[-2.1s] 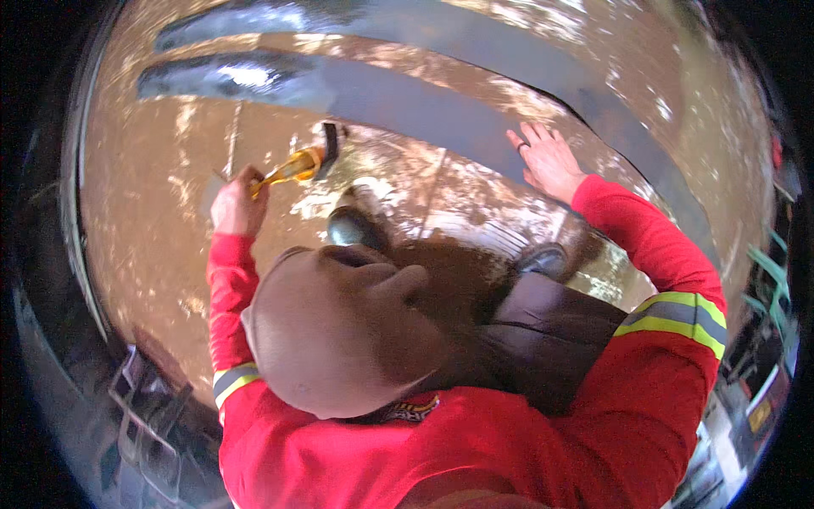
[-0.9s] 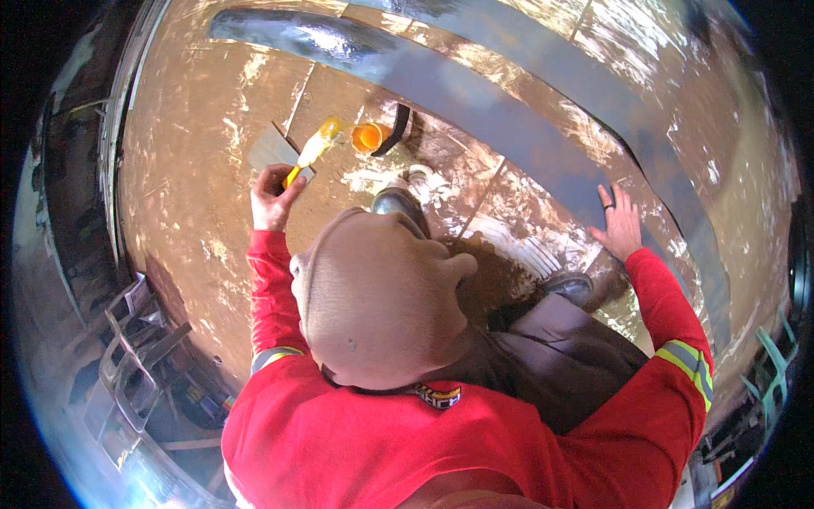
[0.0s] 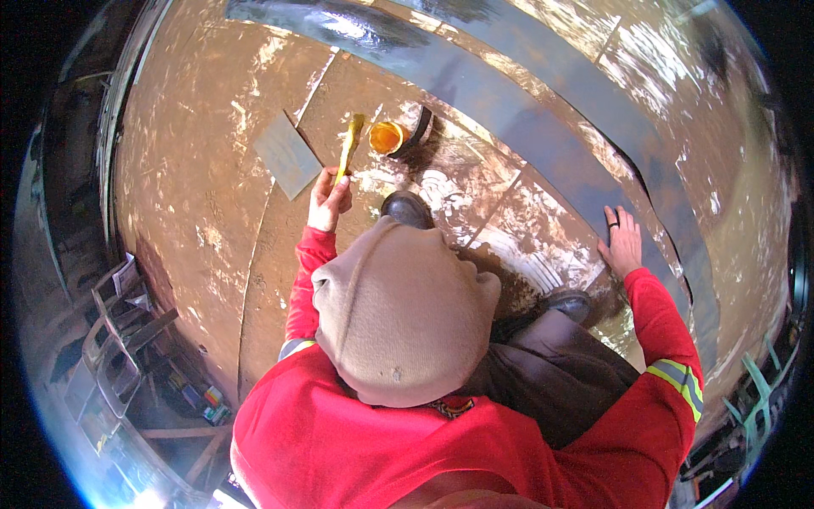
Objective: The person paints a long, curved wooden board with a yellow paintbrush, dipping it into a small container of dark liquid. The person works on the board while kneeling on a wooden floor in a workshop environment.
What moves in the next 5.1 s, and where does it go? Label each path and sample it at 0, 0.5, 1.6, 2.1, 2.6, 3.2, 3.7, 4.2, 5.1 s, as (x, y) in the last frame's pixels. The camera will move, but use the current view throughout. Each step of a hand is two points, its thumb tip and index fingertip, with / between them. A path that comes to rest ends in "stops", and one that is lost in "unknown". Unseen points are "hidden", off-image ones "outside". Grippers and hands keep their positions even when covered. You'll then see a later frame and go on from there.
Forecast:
yellow paintbrush: (348, 148) (350, 148) (320, 65) (477, 87) (477, 86) (442, 48) (425, 32) (432, 54) (435, 78)
left hand: (343, 179)/(348, 177) (341, 175)/(346, 175) (286, 118)/(308, 109) (463, 83)/(457, 77) (461, 90)/(457, 89) (432, 43)/(424, 41) (421, 26)/(417, 24) (430, 41)/(423, 34) (420, 68)/(416, 64)
right hand: (604, 243)/(610, 206) (602, 228)/(608, 197) (554, 179)/(544, 149) (548, 171)/(531, 148) (544, 176)/(530, 147) (548, 182)/(533, 154) (546, 183)/(531, 153) (546, 181)/(531, 153) (551, 186)/(533, 154)

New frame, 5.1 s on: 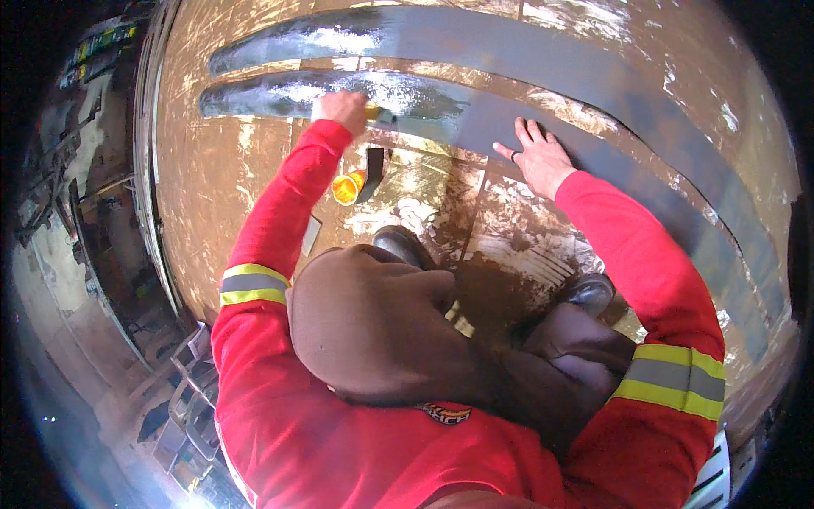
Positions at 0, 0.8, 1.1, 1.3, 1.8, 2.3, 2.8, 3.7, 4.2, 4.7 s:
yellow paintbrush: (374, 113) (372, 124) (368, 120) (329, 117) (397, 116) (439, 89) (458, 128) (369, 124) (441, 138) (196, 301)
left hand: (355, 112)/(352, 109) (362, 125)/(354, 122) (346, 121)/(339, 115) (318, 122)/(313, 119) (375, 115)/(371, 111) (418, 88)/(407, 82) (432, 119)/(426, 112) (350, 125)/(343, 122) (425, 136)/(413, 136) (222, 331)/(213, 320)
right hand: (529, 171)/(497, 144) (534, 172)/(500, 144) (533, 172)/(498, 143) (532, 171)/(496, 142) (530, 170)/(497, 143) (524, 168)/(496, 144) (526, 170)/(496, 143) (527, 171)/(495, 145) (525, 161)/(498, 145) (543, 129)/(505, 110)

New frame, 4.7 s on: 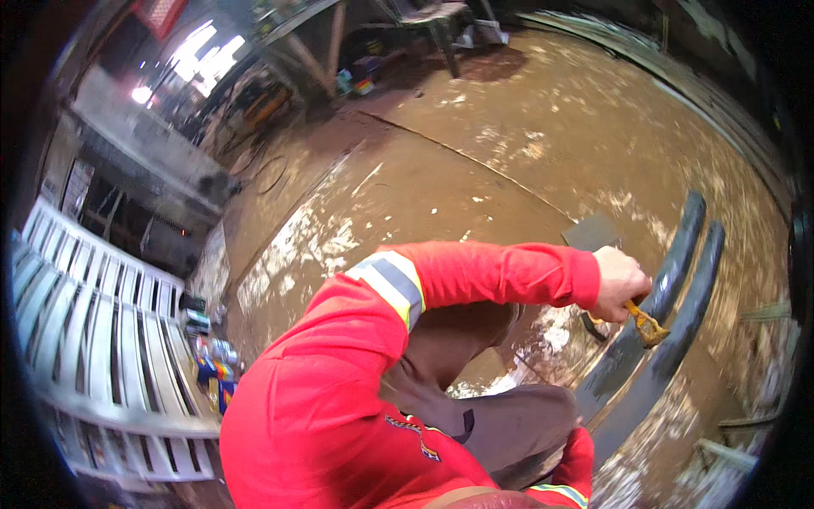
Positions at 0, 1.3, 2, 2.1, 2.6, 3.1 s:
yellow paintbrush: (644, 323) (552, 191) (471, 178) (467, 180) (556, 145) (588, 231)
left hand: (623, 315)/(628, 302) (522, 207)/(530, 195) (458, 206)/(455, 193) (453, 206)/(450, 193) (535, 156)/(538, 169) (572, 238)/(572, 241)
right hand: (556, 429)/(576, 411) (560, 407)/(576, 399) (553, 403)/(567, 401) (547, 404)/(561, 403) (570, 408)/(581, 405) (552, 480)/(551, 477)

